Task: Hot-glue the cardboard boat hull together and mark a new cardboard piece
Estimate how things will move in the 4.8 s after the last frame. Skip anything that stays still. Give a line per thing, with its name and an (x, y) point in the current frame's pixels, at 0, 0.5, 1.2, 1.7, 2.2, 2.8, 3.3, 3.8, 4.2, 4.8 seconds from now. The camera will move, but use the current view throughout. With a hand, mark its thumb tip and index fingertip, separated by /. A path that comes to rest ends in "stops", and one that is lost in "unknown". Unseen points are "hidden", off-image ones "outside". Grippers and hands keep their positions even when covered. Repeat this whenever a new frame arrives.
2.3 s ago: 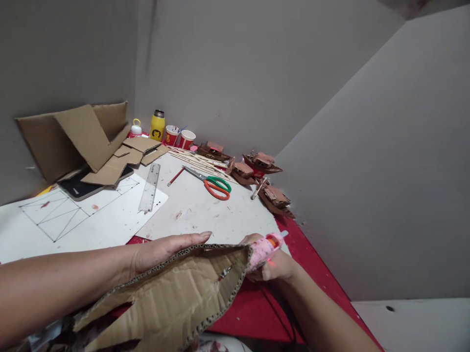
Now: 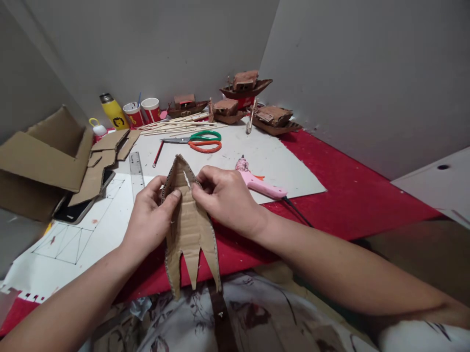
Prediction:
cardboard boat hull: (189, 221) (189, 224) (191, 226) (191, 229) (191, 229) (190, 229) (186, 229) (187, 232) (194, 231) (194, 238)
left hand: (187, 190)/(182, 186) (184, 193)/(183, 186) (183, 191)/(184, 182) (184, 193)/(187, 185) (182, 193)/(186, 185) (177, 190)/(184, 182) (179, 187)/(184, 189) (177, 190)/(175, 191) stops
right hand: (195, 186)/(200, 193) (192, 188)/(198, 196) (192, 186)/(194, 193) (191, 187)/(192, 197) (189, 187)/(186, 194) (188, 188)/(178, 188) (188, 186)/(183, 180) (190, 189)/(186, 188) (192, 188)/(187, 191) (191, 191)/(186, 197)

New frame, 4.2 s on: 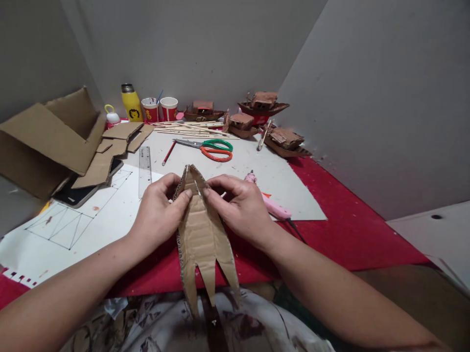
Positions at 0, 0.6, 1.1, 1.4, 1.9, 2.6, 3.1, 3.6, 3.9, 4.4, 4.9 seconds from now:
cardboard boat hull: (202, 235) (201, 242) (203, 239) (201, 240) (207, 251) (211, 256) (207, 247) (195, 249) (180, 221) (187, 219) (207, 243)
left hand: (194, 191)/(194, 192) (193, 193)/(193, 194) (198, 191)/(195, 189) (200, 192)/(194, 193) (206, 196)/(202, 195) (203, 197)/(201, 201) (194, 173)/(196, 180) (193, 171)/(226, 211) (180, 172)/(194, 178) (217, 237)/(167, 164) (224, 259)/(203, 209)
right hand: (207, 191)/(201, 194) (203, 194)/(197, 199) (203, 192)/(204, 196) (223, 172)/(223, 177) (210, 187)/(203, 188) (209, 190)/(204, 193) (215, 180)/(213, 182) (217, 170)/(227, 163) (259, 145)/(253, 163) (268, 171)/(261, 204) (257, 289)/(282, 174)

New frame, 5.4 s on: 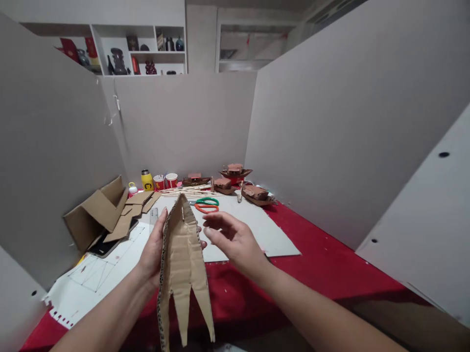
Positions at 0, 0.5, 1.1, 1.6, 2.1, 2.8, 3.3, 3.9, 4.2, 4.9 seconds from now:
cardboard boat hull: (184, 262) (195, 264) (196, 267) (197, 271) (197, 271) (193, 267) (195, 270) (196, 277) (195, 277) (194, 282)
left hand: (171, 209)/(194, 221) (192, 226)/(196, 227) (198, 239)/(196, 239) (198, 241)/(196, 240) (197, 243)/(197, 243) (193, 241)/(192, 241) (193, 238)/(194, 234) (192, 240)/(194, 238) (189, 235)/(189, 240) (191, 230)/(192, 236)
right hand: (204, 227)/(203, 219) (205, 231)/(204, 234) (203, 236)/(201, 242) (202, 239)/(201, 245) (200, 240)/(202, 246) (196, 237)/(198, 243) (198, 233)/(196, 238) (197, 237)/(194, 242) (198, 238)/(196, 243) (197, 232)/(194, 237)

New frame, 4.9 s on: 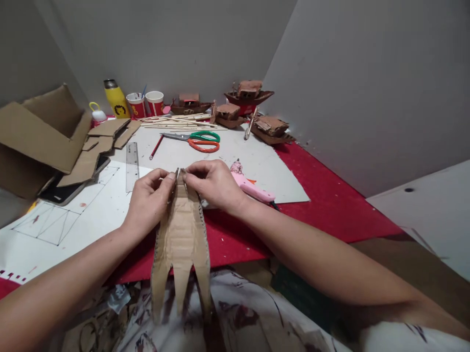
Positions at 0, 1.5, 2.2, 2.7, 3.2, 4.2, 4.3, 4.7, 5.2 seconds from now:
cardboard boat hull: (182, 238) (165, 228) (174, 223) (176, 220) (173, 227) (169, 229) (170, 227) (173, 235) (175, 247)
pink hot glue gun: hidden (241, 180) (264, 146) (245, 149) (233, 172) (243, 164) (244, 164) (251, 197) (251, 197)
left hand: (178, 176)/(180, 183) (167, 160)/(166, 164) (176, 172)/(176, 175) (176, 174)/(179, 178) (176, 177)/(178, 182) (170, 174)/(172, 179) (165, 170)/(167, 176) (169, 173)/(171, 174) (176, 183)/(179, 182)
right hand: (187, 177)/(182, 183) (239, 184)/(248, 182) (255, 165)/(253, 187) (224, 183)/(208, 181) (218, 194)/(216, 196) unknown

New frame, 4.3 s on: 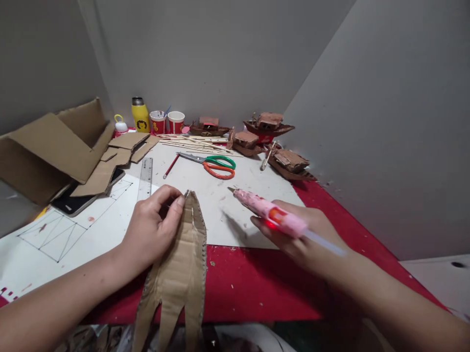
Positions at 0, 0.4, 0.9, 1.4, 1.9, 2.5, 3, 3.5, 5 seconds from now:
cardboard boat hull: (180, 269) (182, 277) (183, 294) (185, 300) (185, 305) (181, 307) (178, 312) (205, 185) (174, 185)
pink hot glue gun: (273, 214) (252, 209) stops
left hand: (182, 201)/(183, 206) (185, 204)/(187, 204) (192, 217)/(195, 215) (191, 221)/(198, 219) (192, 224)/(200, 223) (193, 220)/(199, 222) (193, 219)/(192, 231) unknown
right hand: (257, 222)/(258, 226) (258, 220)/(263, 208) (205, 221)/(202, 224) (206, 223)/(203, 226) (204, 224)/(200, 229) (199, 224)/(198, 212) (200, 225)/(200, 219) (253, 165)/(262, 162) (373, 223)/(350, 249)

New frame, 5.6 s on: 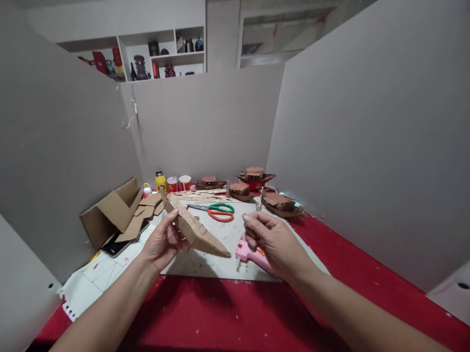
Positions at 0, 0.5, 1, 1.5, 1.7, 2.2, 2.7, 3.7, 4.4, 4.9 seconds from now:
cardboard boat hull: (195, 232) (210, 257) (206, 272) (205, 265) (208, 264) (207, 276) (197, 279) (196, 285) (197, 290) (197, 290)
left hand: (180, 211)/(187, 211) (199, 235)/(206, 231) (198, 239)/(203, 242) (194, 227)/(198, 227) (182, 225)/(180, 221) (189, 233)/(187, 241) (191, 252)/(186, 260) (187, 259)/(182, 266) (188, 266)/(184, 271) (188, 273)/(185, 283)
right hand: (241, 215)/(248, 228) (210, 231)/(209, 232) (210, 251)/(208, 249) (206, 239)/(203, 240) (210, 236)/(209, 238) (214, 246)/(211, 245) (214, 245)/(212, 245) (205, 264)/(202, 268) (206, 265)/(206, 270) (206, 266)/(206, 270)

